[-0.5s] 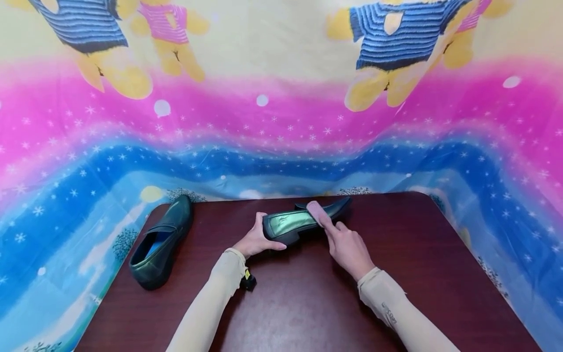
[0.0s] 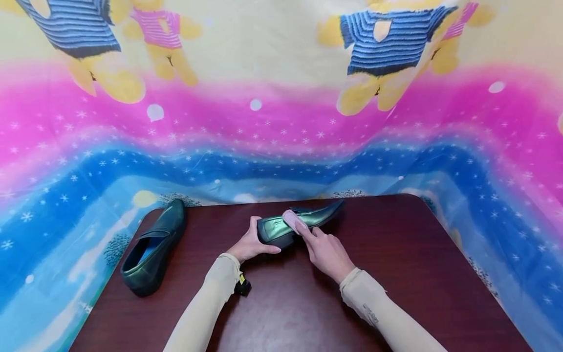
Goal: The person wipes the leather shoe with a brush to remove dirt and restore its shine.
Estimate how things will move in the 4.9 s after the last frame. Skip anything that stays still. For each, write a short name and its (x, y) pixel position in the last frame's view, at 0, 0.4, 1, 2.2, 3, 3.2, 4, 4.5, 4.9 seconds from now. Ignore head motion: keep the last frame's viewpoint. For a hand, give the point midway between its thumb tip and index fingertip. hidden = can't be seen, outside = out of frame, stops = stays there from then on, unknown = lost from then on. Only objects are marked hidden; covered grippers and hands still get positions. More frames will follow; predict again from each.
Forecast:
dark green leather loafer: (299, 222) (299, 224) (297, 224) (300, 226) (286, 228) stops
pink shoe brush: (296, 223) (327, 212) (311, 219) (337, 209) (312, 219) (325, 214) (320, 216) (332, 212) (314, 219)
left hand: (274, 235) (275, 235) (275, 234) (274, 235) (257, 232) stops
right hand: (304, 233) (331, 222) (320, 228) (342, 218) (319, 229) (333, 221) (329, 224) (339, 217) (323, 228)

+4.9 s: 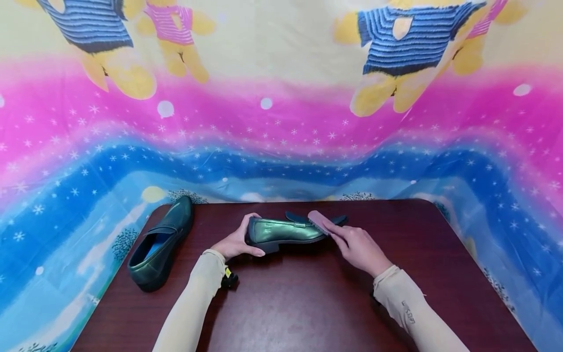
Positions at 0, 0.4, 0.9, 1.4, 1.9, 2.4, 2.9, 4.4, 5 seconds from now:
pink shoe brush: (322, 222) (350, 213) (321, 225) (347, 215) (325, 221) (332, 229) (343, 217) (326, 227) (337, 217)
right hand: (331, 231) (355, 219) (332, 234) (354, 221) (333, 229) (338, 236) (346, 224) (335, 235) (343, 223)

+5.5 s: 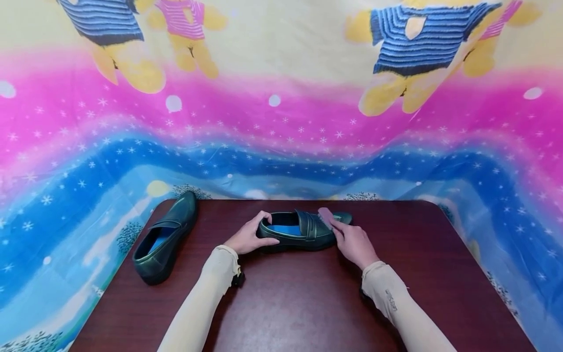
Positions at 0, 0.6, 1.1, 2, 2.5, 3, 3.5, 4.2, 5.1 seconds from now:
pink shoe brush: (328, 219) (331, 216) (346, 216) (340, 218) (341, 216) (319, 214) (351, 213) (338, 214) (322, 213)
right hand: (335, 224) (337, 220) (348, 222) (346, 224) (346, 220) (324, 216) (354, 215) (342, 220) (328, 218)

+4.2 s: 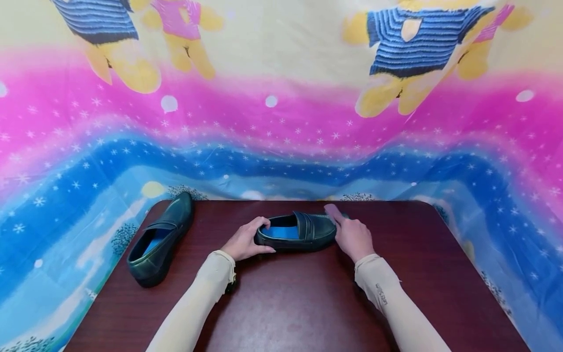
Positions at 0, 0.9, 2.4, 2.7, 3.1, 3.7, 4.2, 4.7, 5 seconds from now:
pink shoe brush: (334, 214) (319, 214) (320, 209) (322, 212) (325, 214) (315, 211) (277, 230) (307, 220) (278, 235)
right hand: (338, 221) (325, 218) (328, 215) (329, 219) (332, 221) (319, 220) (283, 241) (308, 230) (287, 243)

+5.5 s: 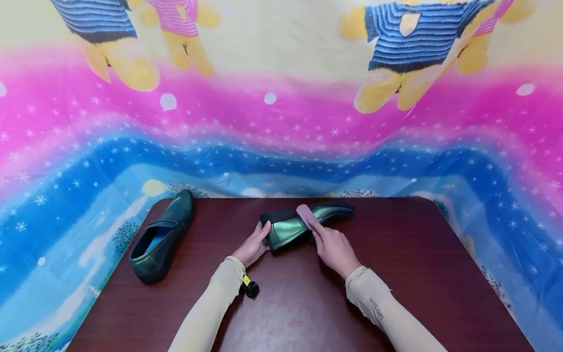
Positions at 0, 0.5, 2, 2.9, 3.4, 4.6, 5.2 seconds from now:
pink shoe brush: (308, 218) (282, 233) (299, 219) (299, 220) (320, 213) (308, 219) (329, 209)
right hand: (311, 227) (290, 243) (307, 228) (309, 226) (323, 220) (316, 225) (332, 215)

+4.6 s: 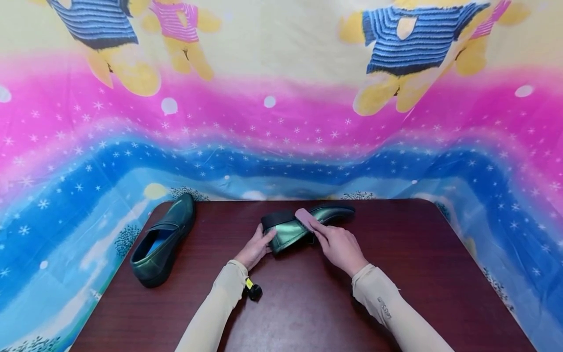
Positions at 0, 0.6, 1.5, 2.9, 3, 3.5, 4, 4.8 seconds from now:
pink shoe brush: (308, 221) (329, 211) (323, 211) (346, 206) (333, 204) (340, 206) (324, 206) (336, 203)
right hand: (316, 227) (332, 217) (329, 219) (347, 213) (338, 213) (344, 215) (332, 214) (342, 212)

